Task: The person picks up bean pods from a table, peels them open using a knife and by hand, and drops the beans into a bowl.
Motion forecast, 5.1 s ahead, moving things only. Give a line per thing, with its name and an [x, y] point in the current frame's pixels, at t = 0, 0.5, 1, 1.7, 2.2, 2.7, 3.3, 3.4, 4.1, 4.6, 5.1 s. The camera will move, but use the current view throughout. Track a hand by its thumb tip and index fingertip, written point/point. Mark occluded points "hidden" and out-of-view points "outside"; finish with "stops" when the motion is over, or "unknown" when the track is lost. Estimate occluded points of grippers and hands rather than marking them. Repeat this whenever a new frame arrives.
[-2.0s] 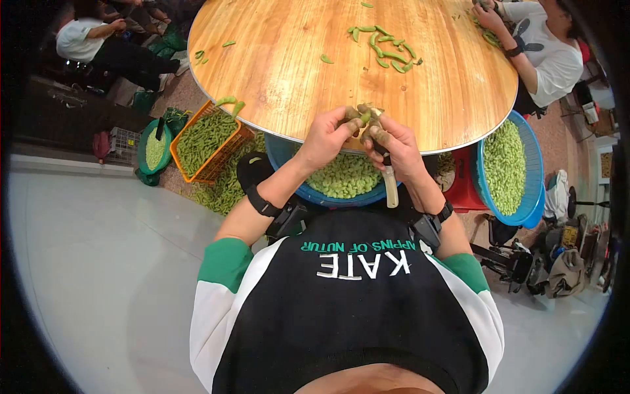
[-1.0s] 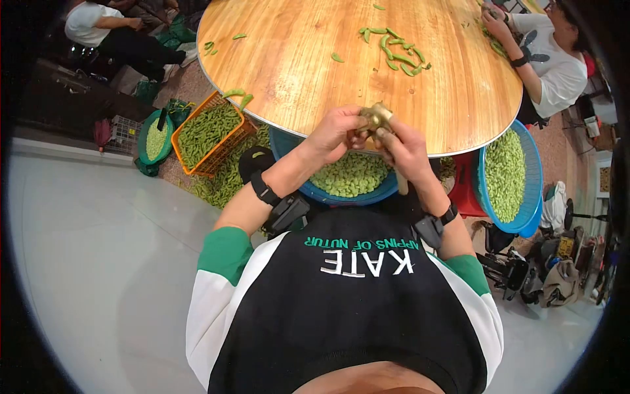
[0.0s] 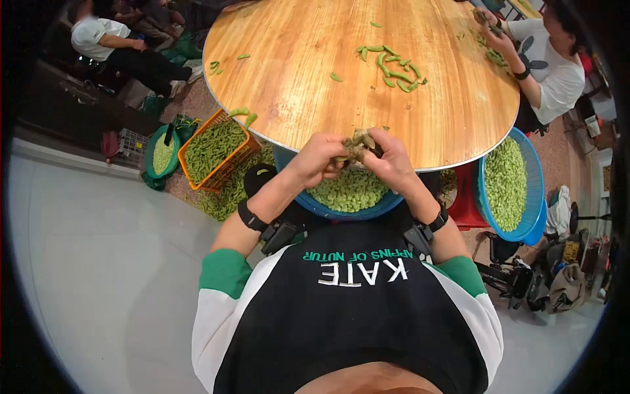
small knife with cream handle: [378, 152] [372, 156] [381, 172] [409, 163] [399, 172] [400, 177] [396, 177] [397, 177] [394, 145] [394, 165] [382, 182]
green bean pod: [399, 76] [399, 76] [399, 76] [405, 101] [389, 117] [387, 123] [380, 122] [382, 121] [380, 135] [369, 136] [353, 121]
left hand: [347, 151]/[349, 156] [345, 158]/[347, 167] [277, 92]/[277, 84] [400, 102]/[397, 105] [381, 120]/[382, 123] [376, 121]/[384, 119] [375, 128]/[375, 132] [373, 126]/[377, 131] [370, 144]/[371, 138] [369, 138]/[368, 131] [357, 125]/[360, 121]
right hand: [362, 152]/[363, 145] [362, 158]/[364, 147] [369, 175]/[371, 166] [415, 123]/[406, 114] [398, 131]/[389, 126] [398, 132]/[387, 124] [393, 133]/[384, 131] [392, 135]/[384, 131] [386, 141]/[390, 120] [380, 136]/[383, 131] [368, 149]/[362, 143]

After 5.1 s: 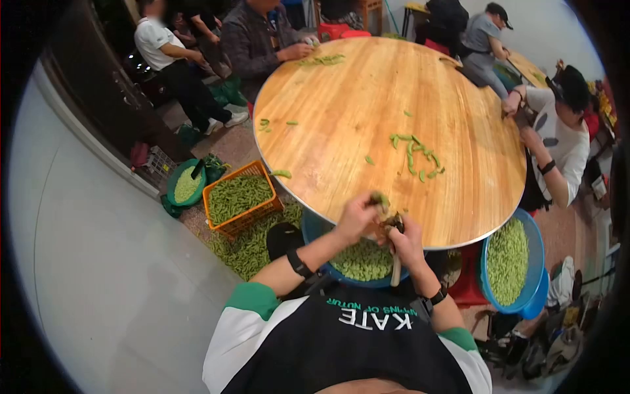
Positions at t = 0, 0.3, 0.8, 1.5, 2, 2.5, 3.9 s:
small knife with cream handle: [397, 254] [403, 268] [398, 260] [400, 258] [398, 255] [403, 241] [417, 242]
green bean pod: [381, 202] [383, 204] [389, 217] [391, 219] [390, 217] [313, 186] hidden
left hand: [384, 206]/[387, 202] [380, 209]/[384, 207] [384, 218]/[386, 218] [386, 219]/[386, 220] [384, 217]/[384, 220] [311, 191]/[317, 184] [403, 172]/[401, 169]
right hand: [389, 226]/[385, 221] [390, 229]/[385, 223] [395, 227]/[388, 216] [397, 228]/[388, 226] [394, 223]/[389, 215] [386, 239]/[388, 230] [420, 212]/[413, 201]

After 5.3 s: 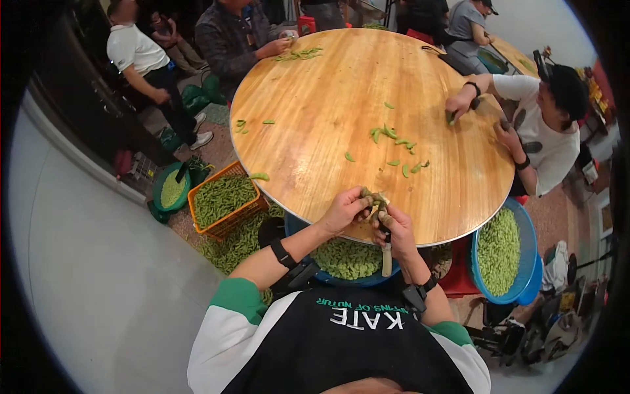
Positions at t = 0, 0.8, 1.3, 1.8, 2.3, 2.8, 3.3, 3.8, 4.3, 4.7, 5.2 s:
small knife with cream handle: [387, 246] [389, 252] [389, 243] [389, 214] [382, 219] [375, 222] [373, 254] [398, 238] [395, 239] [397, 239] [394, 243]
green bean pod: [373, 206] [374, 208] [371, 215] [362, 214] [365, 212] [363, 212] [273, 179] hidden hidden hidden hidden
green bean pod: hidden hidden hidden hidden hidden hidden hidden hidden [372, 156] [380, 170] [383, 200]
left hand: [369, 198]/[372, 200] [367, 211]/[365, 211] [365, 221]/[369, 215] [360, 222]/[360, 217] [361, 225]/[363, 210] [362, 222]/[364, 209] [271, 180]/[272, 178] [395, 135]/[398, 132] [372, 139]/[372, 134] [382, 173]/[380, 169] [379, 201]/[379, 203]
right hand: [383, 213]/[375, 210] [383, 216]/[374, 211] [377, 216]/[378, 210] [381, 216]/[384, 205] [373, 220]/[376, 214] [369, 227]/[373, 214] [369, 255]/[365, 246] [398, 208]/[393, 205] [401, 207]/[396, 205] [407, 204]/[399, 197] [394, 208]/[384, 196]

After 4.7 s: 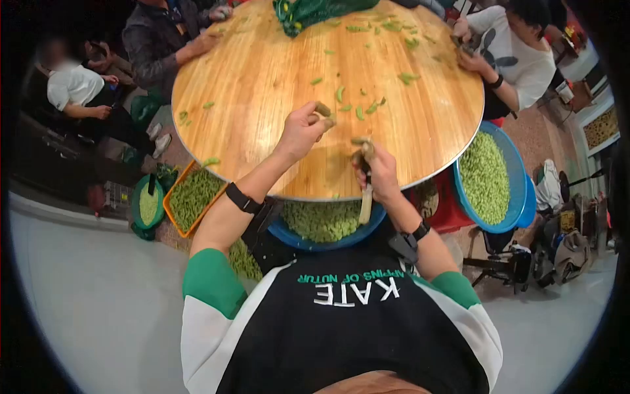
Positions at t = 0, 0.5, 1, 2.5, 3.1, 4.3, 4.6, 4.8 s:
small knife with cream handle: [367, 189] [364, 195] [362, 201] [359, 202] [349, 172] [373, 191] [363, 197] [364, 198]
green bean pod: [328, 119] [342, 149] [341, 149] [336, 162] [340, 165] [229, 164] stops
green bean pod: hidden [319, 108] [319, 108] [319, 108] [319, 108] [342, 131] [343, 149] [341, 149]
left hand: [331, 122]/[329, 118] [334, 153]/[336, 155] [334, 155]/[335, 160] [329, 168]/[328, 174] [330, 177]/[329, 176] [339, 135]/[341, 134] [339, 152]/[340, 154] [336, 152]/[336, 154]
right hand: [367, 148]/[358, 143] [353, 157]/[340, 146] [351, 160]/[340, 154] [342, 168]/[336, 160] [344, 172]/[346, 160] [366, 152]/[355, 145] [353, 160]/[341, 153] [352, 161]/[339, 156]

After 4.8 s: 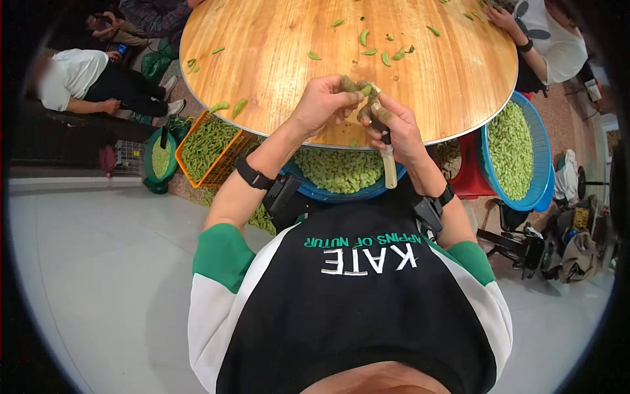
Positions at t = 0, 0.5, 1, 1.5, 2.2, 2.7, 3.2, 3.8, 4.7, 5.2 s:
small knife with cream handle: [388, 149] [392, 154] [391, 168] [387, 166] [416, 164] [421, 158] [417, 165] [393, 160] [366, 135] [374, 142]
green bean pod: [364, 92] [365, 96] [360, 105] [362, 102] [390, 109] [387, 105] [410, 110] [375, 108] [267, 111] [267, 111]
left hand: [359, 95]/[358, 97] [357, 99]/[359, 100] [360, 113]/[358, 112] [359, 101]/[363, 111] [341, 124]/[355, 124] [343, 171]/[351, 168] [385, 171]/[395, 129] [265, 66]/[257, 52] [194, 102]/[189, 99] [362, 32]/[356, 29]
right hand: [377, 105]/[363, 99] [380, 107]/[365, 95] [378, 116]/[361, 105] [370, 122]/[363, 123] [401, 121]/[389, 100] [391, 105]/[384, 91] [412, 122]/[408, 104] [383, 119]/[374, 98] [348, 90]/[339, 79] [368, 102]/[357, 94]

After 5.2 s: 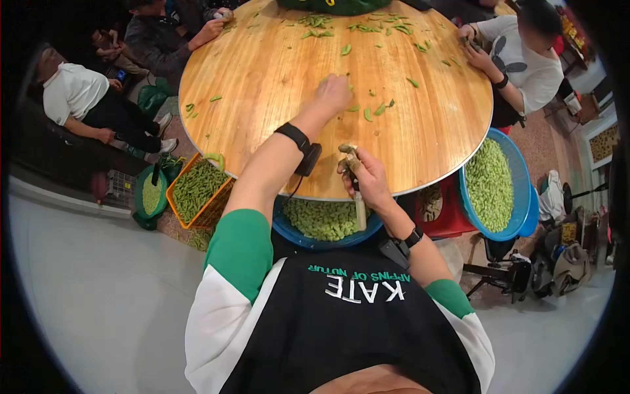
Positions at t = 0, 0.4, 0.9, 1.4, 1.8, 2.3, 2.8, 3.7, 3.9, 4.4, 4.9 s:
small knife with cream handle: [356, 194] [361, 193] [360, 205] [359, 209] [363, 211] [363, 207] [359, 173] [360, 172] [359, 171] [373, 189] [364, 198]
green bean pod: [349, 89] [337, 119] [342, 152] [340, 158] [338, 162] [341, 159] [341, 170] [348, 164] [351, 160] [346, 156] hidden
left hand: [347, 89]/[342, 86] [332, 121]/[335, 126] [334, 155]/[334, 160] [330, 158]/[332, 162] [336, 164]/[337, 160] [334, 164]/[340, 171] [336, 180]/[333, 178] [344, 173]/[346, 174] [342, 163]/[345, 166] [336, 163]/[339, 153] [247, 162]/[249, 157]
right hand: [351, 158]/[341, 151] [360, 152]/[350, 145] [353, 163]/[341, 162] [352, 165]/[340, 162] [353, 165]/[342, 160] [352, 168]/[342, 164] [349, 171]/[350, 155] [353, 169]/[359, 164] [353, 168]/[360, 161] [356, 156]/[357, 151] [337, 173]/[335, 170]

